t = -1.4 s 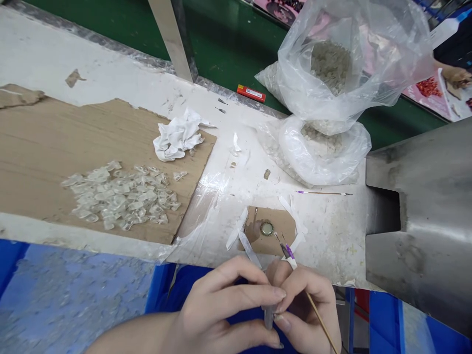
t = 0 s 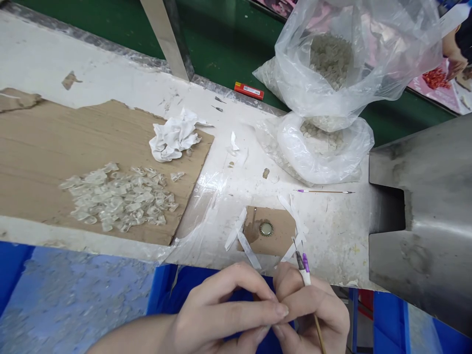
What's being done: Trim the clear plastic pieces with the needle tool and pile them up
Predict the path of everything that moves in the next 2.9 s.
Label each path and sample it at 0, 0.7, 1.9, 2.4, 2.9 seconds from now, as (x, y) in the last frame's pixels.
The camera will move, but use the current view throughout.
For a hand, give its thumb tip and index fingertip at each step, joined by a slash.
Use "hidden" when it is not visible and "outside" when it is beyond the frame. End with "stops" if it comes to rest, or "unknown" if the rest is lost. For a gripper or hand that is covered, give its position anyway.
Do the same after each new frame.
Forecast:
needle tool with purple and white taped tip: (309, 289) (316, 295) (305, 283) (319, 316) hidden
small clear plastic piece: (271, 319) (274, 315) (276, 316) (269, 336) (266, 339)
left hand: (265, 312)/(291, 318) (263, 320)/(288, 274) outside/(276, 305) (256, 331)/(267, 319) outside/(265, 333)
right hand: (264, 325)/(270, 336) (278, 323)/(266, 332) (281, 339)/(273, 341) (298, 338)/outside unknown

